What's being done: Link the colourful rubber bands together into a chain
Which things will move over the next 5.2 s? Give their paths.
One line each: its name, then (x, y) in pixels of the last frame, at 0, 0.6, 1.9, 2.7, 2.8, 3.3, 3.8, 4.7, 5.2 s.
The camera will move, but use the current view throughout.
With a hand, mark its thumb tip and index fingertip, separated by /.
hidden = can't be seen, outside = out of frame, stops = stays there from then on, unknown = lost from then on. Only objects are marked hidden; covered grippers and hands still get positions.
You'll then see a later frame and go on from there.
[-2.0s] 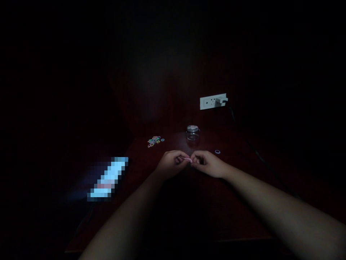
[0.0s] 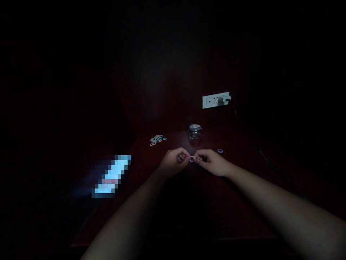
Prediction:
right hand: (193, 162)/(195, 164) (192, 163)/(196, 164) (193, 159)/(196, 160) (194, 160)/(195, 154) (194, 160)/(195, 155) (195, 156)/(194, 155) stops

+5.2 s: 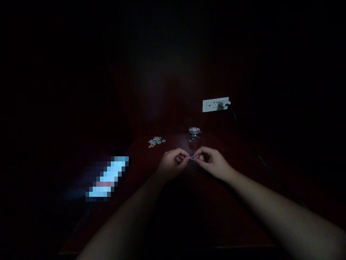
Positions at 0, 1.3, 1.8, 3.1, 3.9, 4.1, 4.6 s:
right hand: (194, 160)/(194, 159) (195, 161)/(197, 161) (196, 161)/(197, 161) (196, 160)/(197, 160) (196, 158)/(197, 158) (199, 153)/(199, 154) (202, 150)/(200, 149)

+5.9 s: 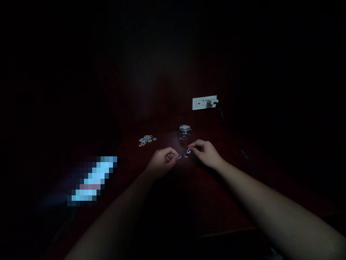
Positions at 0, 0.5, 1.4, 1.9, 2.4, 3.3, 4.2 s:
pink rubber band: hidden hidden hidden hidden hidden (175, 146) (184, 151)
left hand: (179, 157)/(180, 158) (177, 155)/(178, 156) (139, 144)/(142, 141) (142, 151)/(141, 145) (145, 149)/(143, 146) (175, 148)/(172, 143) (185, 155)/(182, 152)
right hand: (191, 149)/(188, 148) (192, 151)/(190, 151) (191, 151)/(190, 152) (192, 156)/(188, 158) (194, 152)/(188, 154) (203, 141)/(197, 139) (185, 154)/(186, 155)

